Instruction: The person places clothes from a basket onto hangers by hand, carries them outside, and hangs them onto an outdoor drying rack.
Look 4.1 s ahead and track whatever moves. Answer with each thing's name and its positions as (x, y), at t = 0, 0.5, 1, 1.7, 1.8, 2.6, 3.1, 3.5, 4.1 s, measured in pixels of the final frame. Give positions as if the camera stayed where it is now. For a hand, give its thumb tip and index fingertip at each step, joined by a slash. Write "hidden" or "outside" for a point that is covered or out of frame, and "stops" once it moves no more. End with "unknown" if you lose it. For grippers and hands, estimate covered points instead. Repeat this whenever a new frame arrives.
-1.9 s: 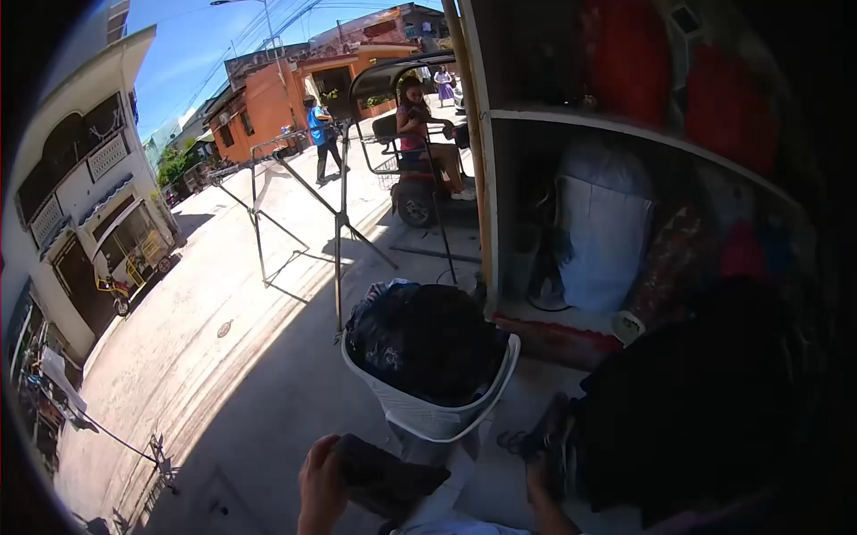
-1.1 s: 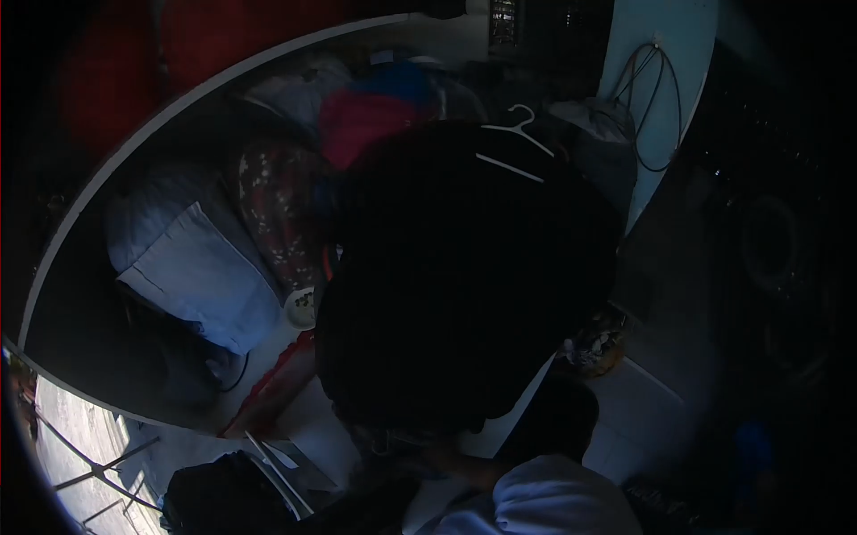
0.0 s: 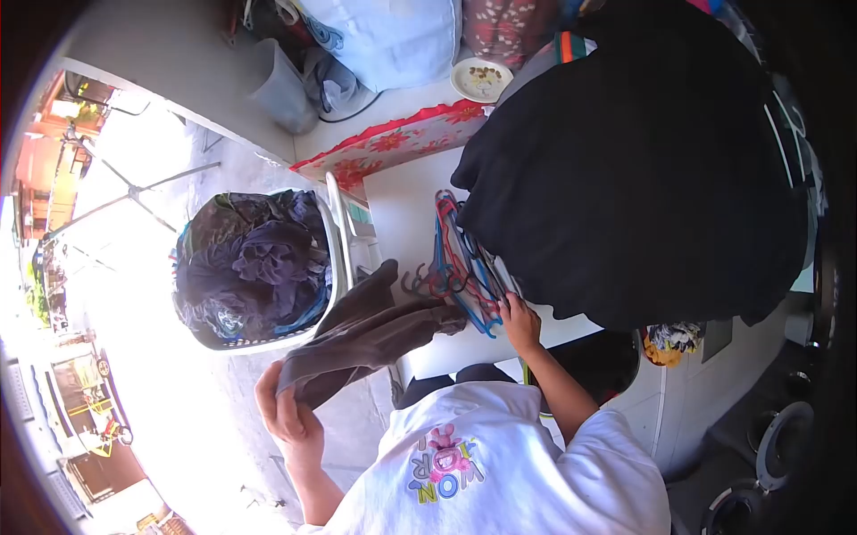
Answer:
plain gray-brown T-shirt: (364, 341) (310, 397) (294, 430) (213, 525) outside (210, 466) (236, 474) (225, 494) (210, 516)
dark gray plastic hanger: (493, 272) (439, 284) (391, 425) hidden hidden (185, 433) (202, 426) (196, 458) (176, 441)
left hand: (290, 402)/(295, 374) (230, 471)/(207, 447) (266, 454)/(238, 430) (285, 474)/(254, 458) (274, 494)/(237, 486) (194, 459)/(178, 452) (197, 476)/(183, 469) (199, 483)/(187, 476) (175, 460)/(161, 459)
right hand: (502, 306)/(509, 297) (516, 324)/(512, 314) (480, 417)/(471, 408) (385, 409)/(378, 399) (379, 402)/(376, 395) (276, 436)/(252, 427) (284, 412)/(282, 404) (244, 449)/(238, 450) (248, 450)/(231, 436)

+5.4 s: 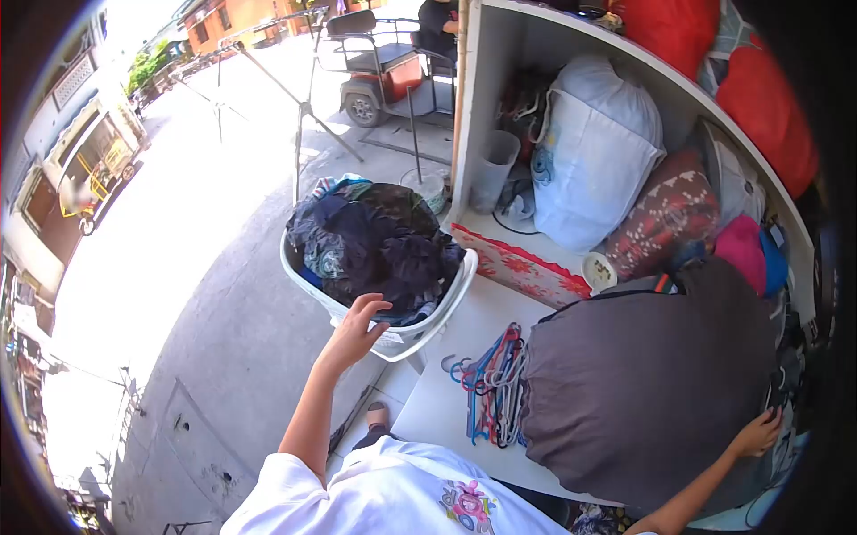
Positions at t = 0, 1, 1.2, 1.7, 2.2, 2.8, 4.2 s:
plain gray-brown T-shirt: (649, 388) (424, 243) stops
dark navy T-shirt: (402, 265) (373, 226) (428, 186) (366, 194) (348, 205) (402, 271) (394, 262)
white plastic hanger: hidden hidden hidden hidden hidden (515, 395) (473, 334)
left hand: (389, 325)/(390, 307) (378, 288)/(367, 259) (370, 243)/(365, 227) (251, 135)/(263, 136) (403, 41)/(412, 38) (358, 282)/(361, 269) (313, 297)/(320, 261)
right hand: (772, 407)/(780, 406) (389, 190)/(397, 189) (443, 115)/(457, 110) (556, 184)/(564, 185) (361, 293)/(359, 284) (488, 420)/(496, 414) (459, 359)/(451, 363)

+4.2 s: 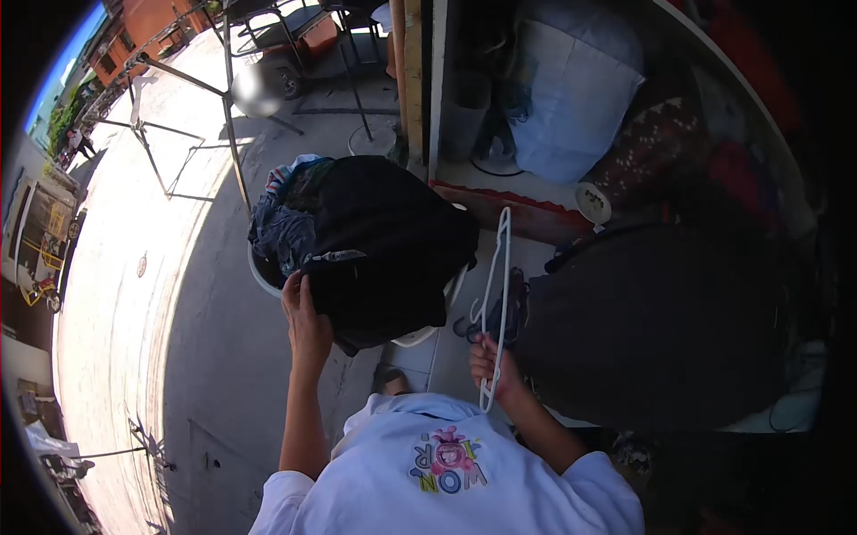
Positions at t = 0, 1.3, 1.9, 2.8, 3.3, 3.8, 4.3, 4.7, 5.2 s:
dark navy T-shirt: (388, 247) (336, 277) (406, 268) (314, 316) (300, 358) (166, 289) (110, 246) (119, 194) (128, 173)
white plastic hanger: (497, 305) (403, 232) (676, 177) (322, 270) (335, 377) (163, 329) (106, 272) (121, 194) (134, 165)
left hand: (312, 319)/(306, 276) (304, 250)/(292, 231) (398, 148)/(361, 85) (260, 335)/(246, 322) (292, 424)/(276, 415) (171, 348)/(162, 341) (111, 282)/(111, 281) (126, 216)/(125, 212) (134, 178)/(134, 172)
right hand: (488, 335)/(482, 343) (439, 234)/(444, 221) (491, 223)/(511, 189) (444, 278)/(454, 258) (456, 351)/(469, 325) (171, 352)/(148, 357) (110, 240)/(103, 225) (120, 172)/(121, 157) (131, 165)/(131, 153)

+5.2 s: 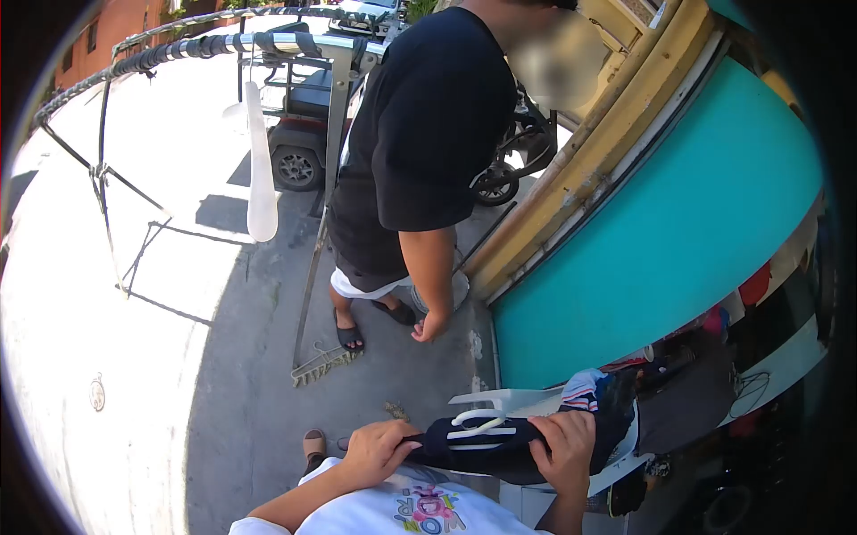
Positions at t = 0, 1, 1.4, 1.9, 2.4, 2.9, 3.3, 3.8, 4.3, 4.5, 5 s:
dark navy T-shirt: (495, 455) (456, 486) outside outside (672, 504) (688, 472) (719, 412) (666, 391) (679, 394) (690, 399) (690, 399)
white plastic hanger: (479, 431) (532, 513) outside outside (719, 491) (727, 457) (764, 391) (721, 372) (728, 374) stops
left hand: (415, 444)/(414, 432) (519, 478)/(527, 468) outside (639, 485)/(646, 480) (633, 477)/(633, 470) (631, 483)/(629, 475) (641, 454)/(639, 446) (641, 464)/(636, 458) (644, 470)/(638, 468) (643, 465)/(637, 461) (627, 463)/(630, 452)
right hand: (534, 442)/(536, 419) outside outside outside (724, 508)/(730, 501) (746, 465)/(747, 466) (769, 416)/(769, 419) (728, 388)/(730, 389) (738, 375)/(742, 372) (733, 373)/(736, 369) (636, 410)/(637, 402)

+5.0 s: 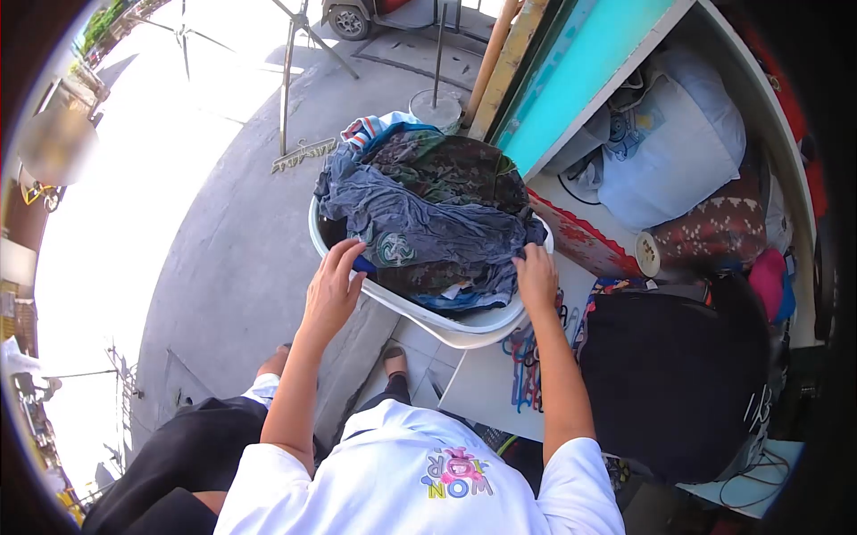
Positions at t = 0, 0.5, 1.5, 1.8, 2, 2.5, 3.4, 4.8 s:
faded blue-gray T-shirt with green logo: (418, 227) (464, 237) (609, 168) (570, 221) (504, 294) (454, 285) (496, 301) hidden
white plastic hanger: hidden hidden hidden hidden hidden (563, 347) (591, 367) hidden
left hand: (361, 274)/(362, 244) (452, 182)/(477, 151) outside outside (440, 195)/(452, 194) (409, 240)/(443, 208) (424, 265)/(460, 215) unknown
right hand: (516, 260)/(528, 251) (554, 253)/(581, 211) unknown

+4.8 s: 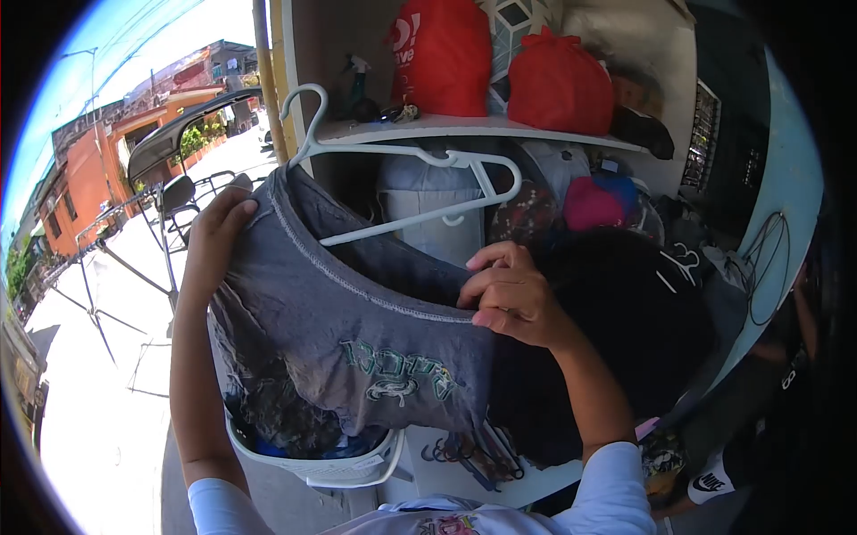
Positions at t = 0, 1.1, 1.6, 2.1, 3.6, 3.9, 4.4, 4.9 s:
faded blue-gray T-shirt with green logo: (368, 341) (510, 257) (576, 329) (596, 352) (586, 355) stops
white plastic hanger: (382, 187) hidden hidden (674, 272) (670, 279) stops
camouflage shorts: (288, 415) (288, 415) (288, 415) (288, 415) (286, 374) (284, 337) (325, 419) (335, 420)
left hand: (251, 203)/(250, 207) (345, 24)/(340, 21) unknown
right hand: (470, 317)/(482, 307) (635, 55)/(625, 58) unknown

